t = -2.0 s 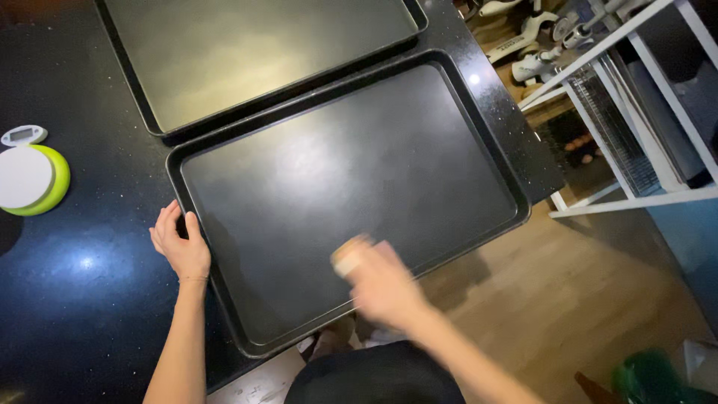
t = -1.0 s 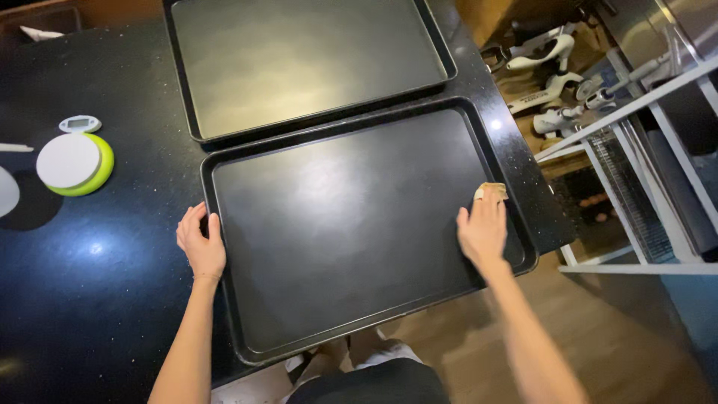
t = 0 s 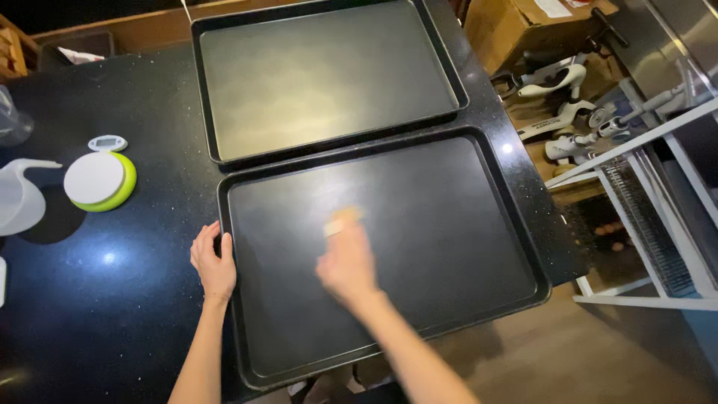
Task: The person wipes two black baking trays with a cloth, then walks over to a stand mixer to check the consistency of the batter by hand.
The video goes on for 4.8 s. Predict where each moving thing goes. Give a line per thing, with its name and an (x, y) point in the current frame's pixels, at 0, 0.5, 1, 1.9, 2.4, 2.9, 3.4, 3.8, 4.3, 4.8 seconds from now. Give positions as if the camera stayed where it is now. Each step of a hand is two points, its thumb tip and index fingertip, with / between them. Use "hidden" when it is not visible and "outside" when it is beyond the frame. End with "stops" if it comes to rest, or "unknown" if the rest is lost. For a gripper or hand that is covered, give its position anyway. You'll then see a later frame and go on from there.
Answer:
small crumpled beige paper towel: (342, 222) (404, 159) (318, 199) (473, 141) (516, 247) (448, 320) (376, 322) (298, 324) (369, 281) (400, 160)
left hand: (227, 237)/(219, 226) (228, 237)/(220, 226) (226, 238)/(218, 226) (226, 237)/(219, 225) (232, 233)/(223, 226) (233, 231)/(229, 227) (213, 234)/(199, 229) (283, 333)/(289, 316) (347, 297)/(360, 275) (385, 347)/(388, 311)
right hand: (330, 256)/(336, 224) (396, 186)/(398, 167) (312, 231)/(315, 196) (456, 164)/(464, 147) (495, 261)/(508, 246) (422, 319)/(431, 318) (284, 354)/(293, 356) (309, 322)/(314, 300) (367, 294)/(367, 272) (389, 174)/(390, 169)

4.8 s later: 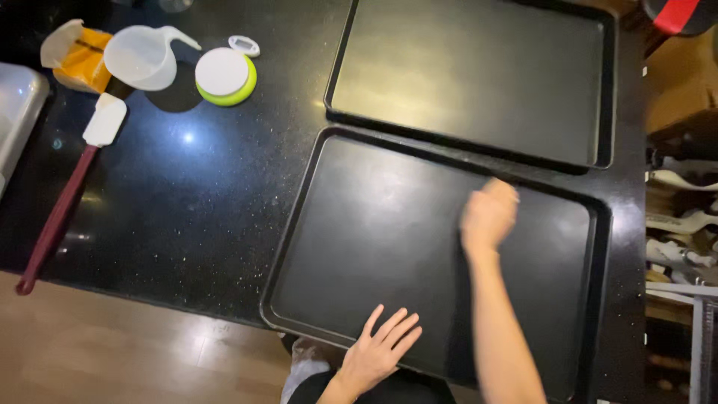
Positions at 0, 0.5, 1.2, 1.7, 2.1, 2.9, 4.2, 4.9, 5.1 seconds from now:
small crumpled beige paper towel: (501, 191) (412, 206) (418, 251) (396, 224) (523, 299) (286, 314) (477, 212) (305, 201) (283, 275)
left hand: (396, 357)/(418, 329) (416, 373)/(413, 345) (319, 315)/(321, 310) (276, 268)/(277, 251) (278, 269)/(281, 244) (274, 268)/(274, 243) (283, 268)/(277, 243) (271, 263)/(273, 243) (265, 264)/(268, 244)
right hand: (482, 198)/(486, 194) (406, 232)/(408, 209) (416, 272)/(417, 254) (375, 241)/(385, 227) (508, 307)/(515, 292) (292, 314)/(293, 312) (475, 217)/(473, 216) (312, 214)/(304, 202) (296, 286)/(284, 273)

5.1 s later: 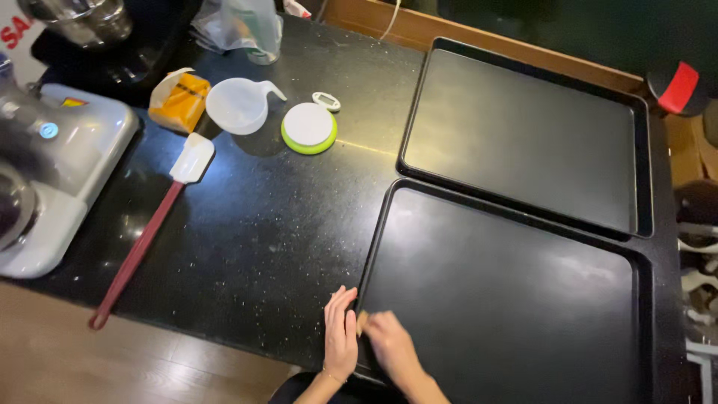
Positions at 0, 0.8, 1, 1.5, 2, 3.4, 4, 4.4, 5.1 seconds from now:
small crumpled beige paper towel: (362, 322) (397, 187) (388, 224) (362, 277) (386, 194) outside outside outside (662, 265)
left hand: (350, 312)/(351, 291) (363, 314)/(346, 284) (360, 312)/(344, 282) (357, 316)/(340, 284) (353, 313)/(338, 283) (353, 302)/(352, 283) (351, 309)/(349, 293) (349, 313)/(347, 296) (343, 311)/(341, 290)
right hand: (374, 334)/(364, 321) (398, 184)/(399, 183) (388, 218)/(388, 218) (370, 270)/(370, 272) (388, 188)/(392, 189) outside outside outside/(678, 403) (648, 266)/(663, 268)

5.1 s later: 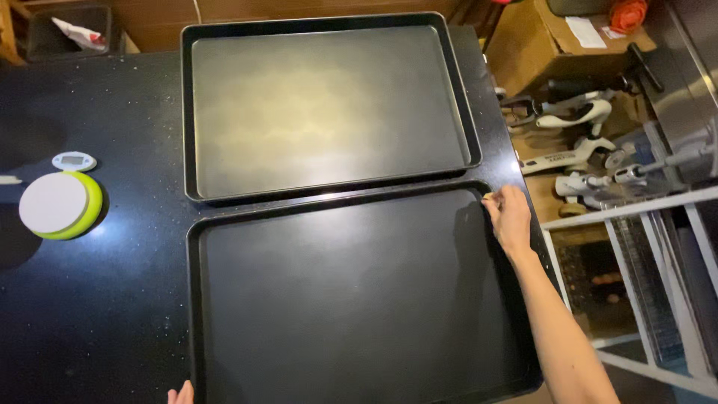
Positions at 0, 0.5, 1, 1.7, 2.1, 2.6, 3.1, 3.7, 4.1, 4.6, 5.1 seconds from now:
small crumpled beige paper towel: (489, 199) (474, 184) (449, 188) (232, 231) (177, 255) (49, 357) (30, 370) (30, 370) (32, 373) outside outside
left hand: (200, 390)/(187, 369) outside/(185, 387) outside/(188, 388) outside/(187, 395) outside/(198, 392) outside outside outside outside outside outside
right hand: (485, 200)/(497, 197) (474, 193)/(476, 186) (452, 195)/(444, 184) (246, 225)/(238, 219) (214, 241)/(192, 239) (78, 339)/(76, 325) outside outside (20, 358)/(31, 344) outside outside

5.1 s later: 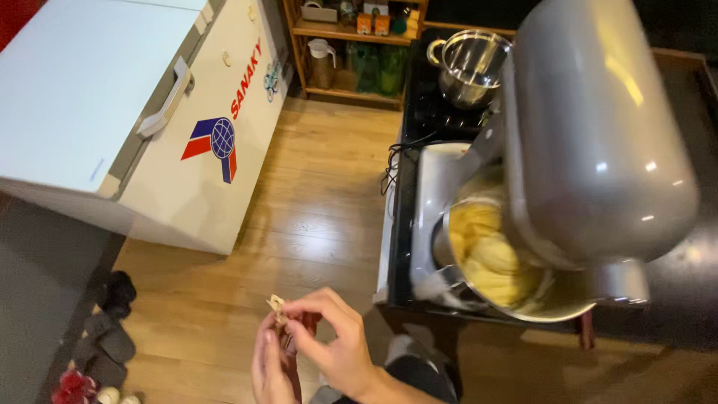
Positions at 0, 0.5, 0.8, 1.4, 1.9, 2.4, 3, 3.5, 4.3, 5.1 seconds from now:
small crumpled beige paper towel: (277, 310) (258, 167) (258, 114) (436, 4) hidden hidden hidden hidden hidden hidden
large cream paper towel sheet: (563, 126) (563, 126) (563, 126) (563, 126) (563, 126) (563, 126) (689, 107) outside outside outside
left hand: (267, 332)/(278, 311) (254, 183)/(254, 181) (254, 125)/(255, 125) (433, 7)/(434, 14) (506, 18)/(512, 16) (563, 23)/(566, 29) (679, 29)/(679, 42) outside outside outside
right hand: (296, 323)/(293, 309) (273, 139)/(271, 136) (310, 66)/(305, 67) (434, 11)/(433, 13) (506, 22)/(514, 27) (551, 39)/(553, 48) (595, 71)/(586, 85) outside outside outside

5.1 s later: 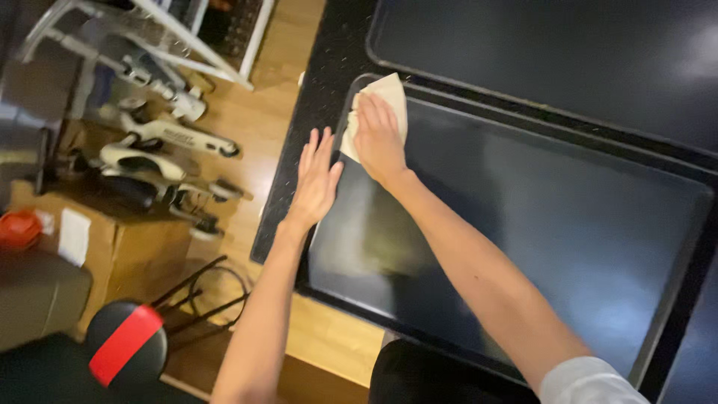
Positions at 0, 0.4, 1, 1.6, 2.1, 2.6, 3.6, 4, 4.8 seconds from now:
large cream paper towel sheet: (376, 116) (348, 211) (304, 287) (363, 308) (576, 386) outside (635, 342) (650, 275) (702, 202)
right hand: (361, 133)/(360, 103) (336, 229)/(327, 206) (311, 287)/(301, 286) (367, 329)/(363, 311) (569, 399)/(562, 380) outside/(658, 402) (651, 315)/(660, 333) (667, 244)/(678, 260) (682, 179)/(695, 172)

